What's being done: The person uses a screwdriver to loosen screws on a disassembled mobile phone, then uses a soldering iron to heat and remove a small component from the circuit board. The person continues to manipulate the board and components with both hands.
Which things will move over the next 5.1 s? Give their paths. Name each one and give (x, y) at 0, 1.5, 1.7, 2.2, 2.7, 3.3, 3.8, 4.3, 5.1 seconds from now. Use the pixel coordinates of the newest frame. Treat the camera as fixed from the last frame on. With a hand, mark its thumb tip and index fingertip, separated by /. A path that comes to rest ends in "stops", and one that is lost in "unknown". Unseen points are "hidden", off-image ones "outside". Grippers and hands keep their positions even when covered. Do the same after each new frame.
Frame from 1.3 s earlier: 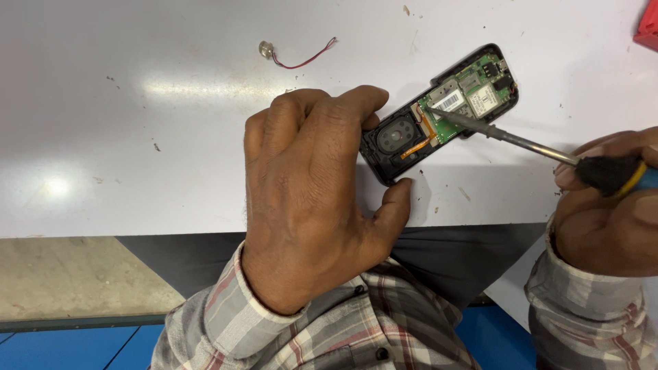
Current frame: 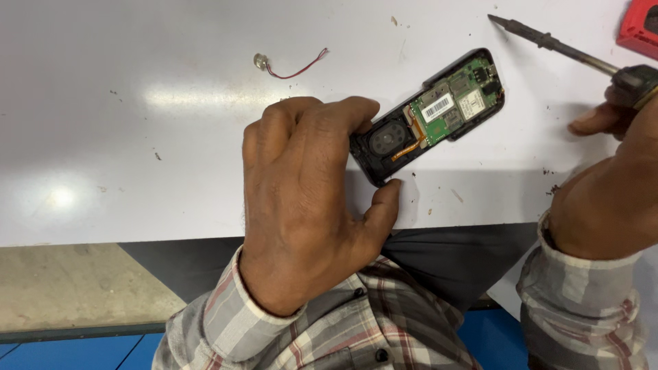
opened black phone with green circuit board: (428, 116) (426, 87) (419, 84) (434, 70) (436, 67) (443, 66) stops
blue and yellow soldering iron: (637, 83) (623, 125) (601, 157) (601, 166) (593, 172) (584, 172) hidden hidden hidden
left hand: (386, 185)/(370, 105) (381, 148)/(387, 56) (379, 138)/(368, 63) (389, 170)/(388, 76) (355, 114)/(374, 47) (292, 41)/(337, 10) (288, 38)/(338, 12) (292, 38)/(341, 12) (293, 38)/(347, 8)
right hand: (646, 144)/(608, 123) (624, 159)/(633, 119) (611, 173)/(624, 136) (604, 184)/(618, 147) (595, 193)/(613, 152) (571, 202)/(605, 162) unknown

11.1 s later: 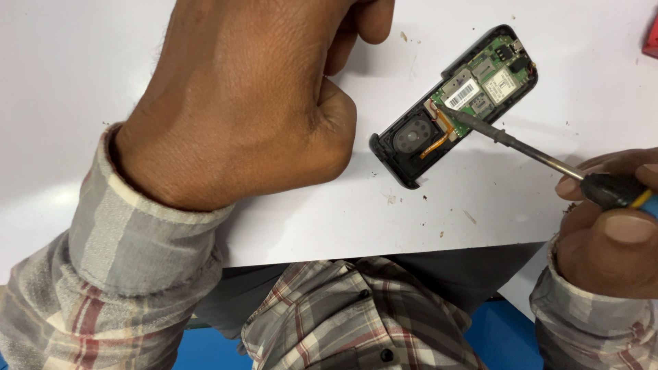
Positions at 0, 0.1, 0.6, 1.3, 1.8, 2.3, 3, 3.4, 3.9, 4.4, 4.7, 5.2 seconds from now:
opened black phone with green circuit board: (454, 106) (454, 106) (451, 102) (450, 99) (449, 99) (449, 98) (446, 97) (440, 96) (433, 95) (435, 83) (434, 79) (439, 84)
blue and yellow soldering iron: (611, 190) (610, 190) (607, 189) hidden hidden (634, 181) outside outside outside outside outside outside
left hand: (276, 68)/(348, 48) (275, 73)/(346, 49) (387, 135)/(386, 67) (384, 156)/(360, 127) (384, 156)/(359, 127) (383, 156)/(358, 124) (374, 154)/(355, 124) (392, 173)/(344, 126) (396, 214)/(376, 92) (390, 196)/(360, 101) (388, 184)/(358, 98) (376, 168)/(358, 100)

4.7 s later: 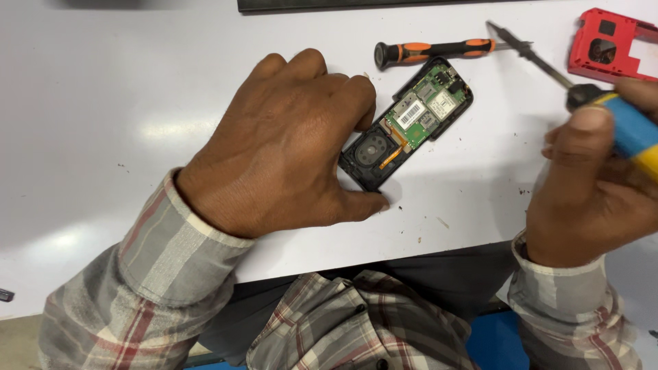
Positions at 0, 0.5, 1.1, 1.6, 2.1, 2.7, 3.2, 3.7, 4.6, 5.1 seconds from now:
opened black phone with green circuit board: (406, 122) (410, 127) (413, 130) (409, 132) (388, 141) (385, 137) (385, 132) (381, 120) (382, 117) (383, 115)
blue and yellow soldering iron: (586, 99) (609, 134) (606, 131) (601, 145) (602, 146) (605, 156) (582, 195) (588, 175) (569, 198) (550, 201)
left hand: (377, 207)/(347, 140) (367, 195)/(347, 141) (368, 196)/(348, 143) (363, 182)/(345, 132) (350, 161)/(346, 112) (345, 157)/(337, 115) (346, 153)/(338, 113) (341, 147)/(325, 111) (339, 142)/(329, 107) (343, 143)/(333, 105)
right hand: (574, 145)/(604, 111) (604, 169)/(618, 133) (622, 169)/(610, 142) (617, 179)/(607, 160) (604, 180)/(604, 164) (577, 178)/(587, 165) (561, 197)/(576, 184) (548, 193)/(568, 178) (559, 178)/(538, 183) (561, 183)/(529, 205)

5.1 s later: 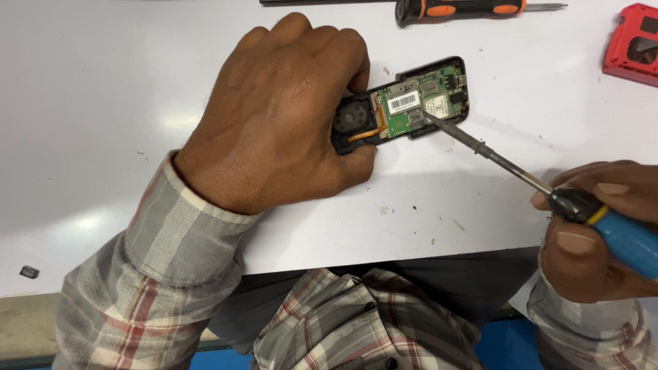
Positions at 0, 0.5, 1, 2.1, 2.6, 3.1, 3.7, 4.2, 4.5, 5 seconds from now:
opened black phone with green circuit board: (399, 106) (399, 106) (419, 97) (408, 102) (412, 105) (406, 111) stops
blue and yellow soldering iron: (574, 205) (574, 198) (582, 181) (639, 121) (630, 108) outside outside outside outside outside
left hand: (356, 134)/(347, 94) (356, 132)/(347, 94) (366, 134)/(360, 87) (368, 145)/(388, 30) (368, 137)/(397, 2) (363, 138)/(395, 3) (382, 160)/(411, 34) (387, 147)/(421, 41) (383, 150)/(418, 42) (390, 158)/(421, 45)
right hand: (587, 187)/(551, 208) (588, 179)/(553, 195) (569, 188)/(636, 163) (620, 142)/outside (614, 127)/outside outside outside outside outside outside

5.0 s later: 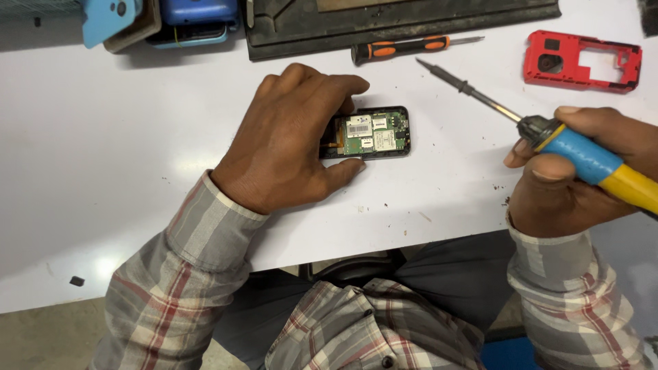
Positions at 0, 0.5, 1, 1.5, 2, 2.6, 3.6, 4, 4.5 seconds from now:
opened black phone with green circuit board: (359, 134) (356, 136) (366, 131) (371, 133) (368, 135) (375, 141) (359, 132) stops
blue and yellow soldering iron: (539, 132) (554, 123) (570, 102) (499, 115) (489, 114) (491, 87) (528, 84) (521, 93) (509, 100)
left hand: (356, 167)/(361, 88) (351, 164)/(352, 111) (358, 161)/(361, 104) (364, 164)/(365, 106) (362, 165)/(361, 107) (369, 169)/(371, 112) (353, 161)/(355, 104) (355, 160)/(356, 96) (352, 163)/(352, 102)
right hand: (538, 155)/(573, 112) (544, 161)/(592, 117) (499, 138)/(549, 107) (454, 150)/(476, 126) (442, 159)/(462, 125) (440, 167)/(480, 100) (536, 130)/(547, 79) (517, 119)/(537, 83) (514, 115)/(556, 94)

